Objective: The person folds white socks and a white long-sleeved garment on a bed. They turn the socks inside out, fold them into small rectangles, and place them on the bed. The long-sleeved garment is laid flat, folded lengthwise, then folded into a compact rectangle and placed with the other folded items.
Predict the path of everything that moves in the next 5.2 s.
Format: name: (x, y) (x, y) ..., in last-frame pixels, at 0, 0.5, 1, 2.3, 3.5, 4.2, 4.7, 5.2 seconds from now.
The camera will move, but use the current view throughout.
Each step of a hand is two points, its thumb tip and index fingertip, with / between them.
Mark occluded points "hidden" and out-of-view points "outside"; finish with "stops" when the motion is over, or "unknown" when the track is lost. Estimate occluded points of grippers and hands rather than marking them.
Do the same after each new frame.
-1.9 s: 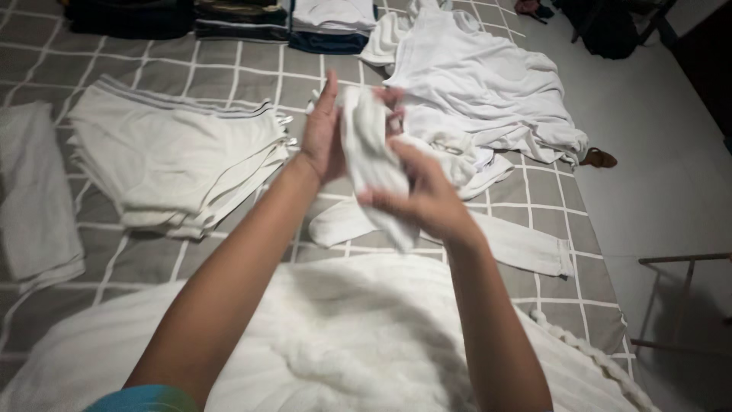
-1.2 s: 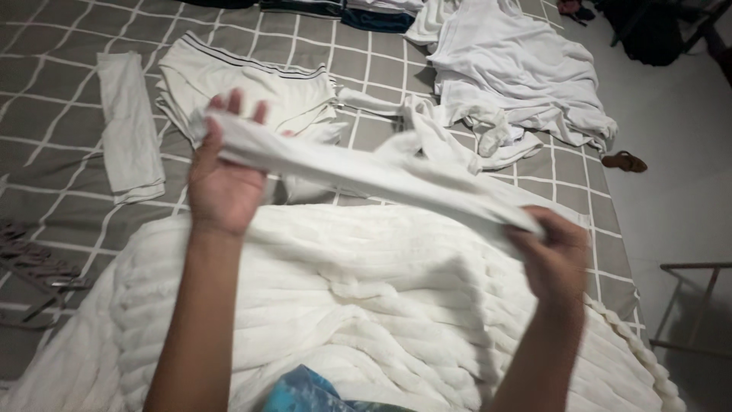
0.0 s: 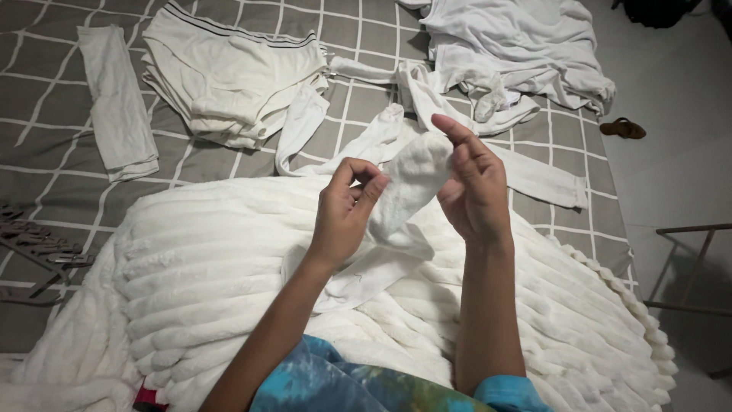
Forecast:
long white sock: (400, 223) (400, 223) (396, 214) (378, 241) (360, 227) (372, 222) (381, 222) (378, 221)
left hand: (382, 180)/(379, 179) (401, 188)/(402, 189) (381, 178)/(388, 164) (355, 211)/(364, 176) (329, 172)/(327, 166) (339, 161)/(345, 170) (361, 166)/(355, 162) (366, 167)/(359, 156)
right hand: (456, 150)/(438, 124) (451, 132)/(451, 117) (418, 166)/(404, 162) (411, 182)/(388, 193) (386, 189)/(383, 184) (417, 172)/(413, 179) (415, 167)/(421, 163) (409, 175)/(418, 161)

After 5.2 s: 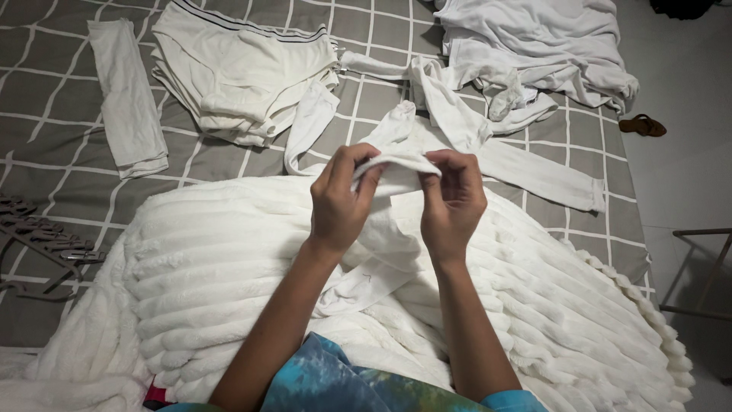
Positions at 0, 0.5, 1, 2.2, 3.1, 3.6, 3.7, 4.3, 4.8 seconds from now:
long white sock: (391, 217) (394, 219) (387, 199) (372, 204) (387, 133) (471, 62) (484, 66) (396, 133) (391, 143)
left hand: (379, 163)/(373, 150) (388, 165)/(382, 155) (379, 111)/(375, 115) (348, 137)/(334, 118) (392, 79)/outside outside outside (397, 77)/(397, 41) (346, 75)/(362, 58)
right hand: (424, 171)/(433, 157) (420, 172)/(422, 157) (418, 124)/(415, 124) (413, 149)/(378, 152) (450, 81)/(429, 58) outside outside (446, 49)/(428, 73) (444, 85)/(432, 100)

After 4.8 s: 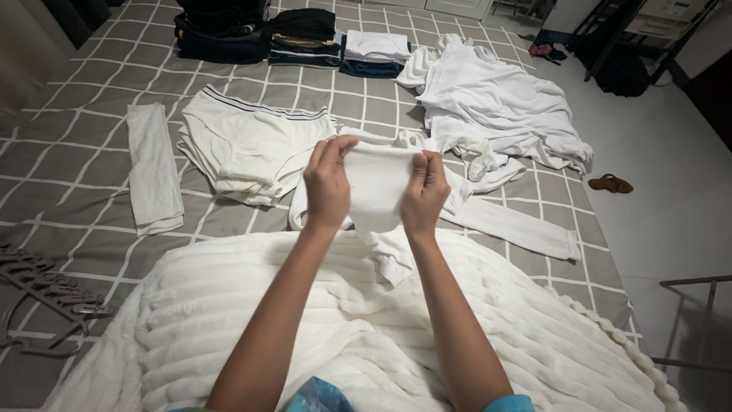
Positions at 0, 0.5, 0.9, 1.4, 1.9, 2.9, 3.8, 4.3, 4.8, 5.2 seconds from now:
long white sock: (380, 200) (382, 204) (392, 202) (390, 206) (392, 175) (409, 131) (387, 170) (374, 212) (376, 217) (379, 202)
left hand: (341, 150)/(353, 137) (379, 185)/(367, 141) (383, 203)/(380, 170) (383, 201)/(380, 161) (375, 159)/(365, 98) (361, 52)/(386, 29) (372, 93)/(367, 58) (354, 171)/(356, 147) (365, 199)/(375, 170) (368, 200)/(368, 161)
right hand: (419, 154)/(411, 165) (401, 160)/(392, 170) (414, 146)/(407, 156) (428, 147)/(402, 159) (417, 119)/(426, 142) outside/(475, 63) (438, 95)/(425, 131) (393, 134)/(384, 156) (396, 170)/(391, 191) (405, 162)/(396, 183)

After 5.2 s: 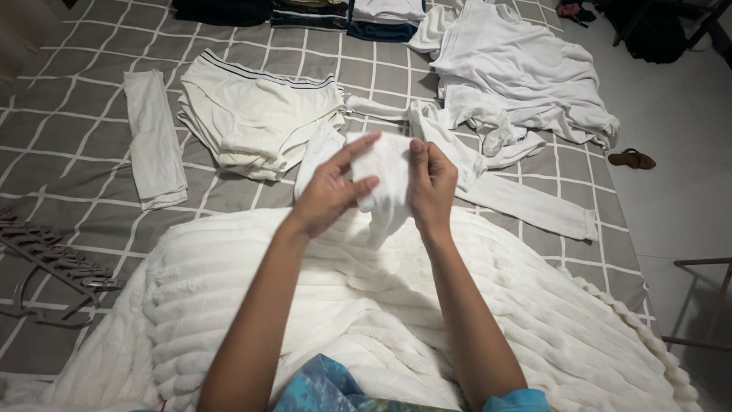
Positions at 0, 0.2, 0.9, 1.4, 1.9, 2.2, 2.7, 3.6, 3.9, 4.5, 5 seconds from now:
long white sock: (387, 185) (389, 203) (381, 184) (376, 176) (376, 173) (395, 204) (377, 181) (360, 177) (361, 176) (381, 192) (376, 188)
left hand: (375, 184)/(377, 141) (377, 199)/(384, 176) (363, 200)/(369, 126) (364, 196)/(351, 121) (357, 191)/(344, 119) (382, 196)/(386, 176) (365, 186)/(360, 152) (374, 187)/(345, 134) (367, 188)/(336, 131) (365, 188)/(359, 137) (361, 177)/(368, 140)
right hand: (417, 143)/(406, 166) (418, 136)/(414, 163) (412, 145)/(413, 169) (412, 161)/(390, 173) (409, 156)/(406, 173) (407, 155)/(401, 169) (413, 161)/(411, 159) (388, 197)/(385, 197) (403, 193)/(400, 193) (418, 183)/(411, 191) (394, 192)/(399, 182)

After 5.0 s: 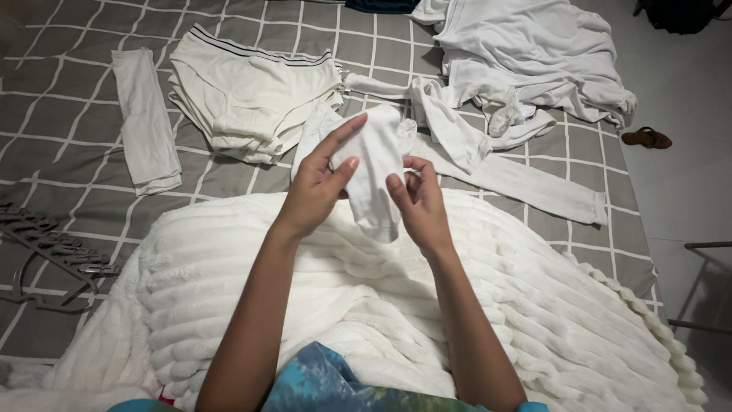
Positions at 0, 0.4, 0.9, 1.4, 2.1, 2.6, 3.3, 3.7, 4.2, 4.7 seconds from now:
long white sock: (374, 172) (377, 172) (377, 161) (357, 143) (371, 158) (318, 176) (429, 198) (498, 227) (503, 220) (508, 190)
left hand: (357, 160)/(364, 120) (351, 168)/(353, 119) (359, 177)/(345, 106) (360, 168)/(321, 92) (352, 156)/(330, 113) (295, 136)/(280, 92) (285, 147)/(262, 129) (343, 173)/(333, 153) (383, 222)/(399, 201) (421, 148)/(413, 147)
right hand: (393, 176)/(398, 164) (403, 171)/(400, 177) (425, 169)/(403, 163) (411, 178)/(394, 173) (410, 186)/(415, 158) (341, 239)/(363, 183) (590, 250)/(601, 207) (647, 253)/(653, 222) (671, 234)/(660, 220) (672, 227)/(666, 235)

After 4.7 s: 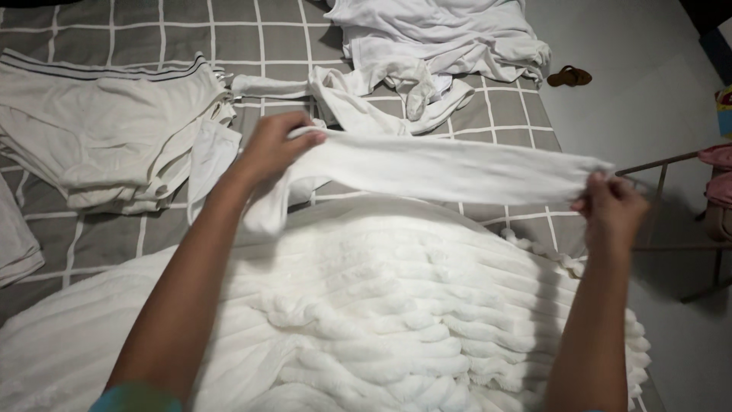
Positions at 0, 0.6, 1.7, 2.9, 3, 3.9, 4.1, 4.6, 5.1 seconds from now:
long white sock: (429, 168) (421, 201) (413, 189) (413, 163) (411, 171) (400, 173) (406, 173) stops
long white sock: (435, 157) (435, 157) (435, 157) (412, 171) (409, 174) (400, 175) (406, 174) (409, 169) (406, 166)
crumpled white sock: (349, 103) (375, 103) (341, 95) stops
twisted white sock: (208, 166) (208, 166) (241, 186) (164, 197) stops
left hand: (320, 142)/(314, 140) (368, 91)/(357, 86) (249, 185)/(228, 174) (314, 135)/(310, 136) (316, 143)/(313, 142) (284, 184)/(276, 172) (324, 164)/(315, 161) (327, 141)/(322, 140) (382, 178)/(384, 166)
right hand: (594, 174)/(590, 182) (537, 196)/(540, 198) (539, 196)/(548, 197) (566, 171)/(562, 182) (550, 174)/(551, 183) (536, 166)/(542, 169) (540, 163)/(548, 172) (539, 162)/(543, 172) (434, 160)/(439, 156)

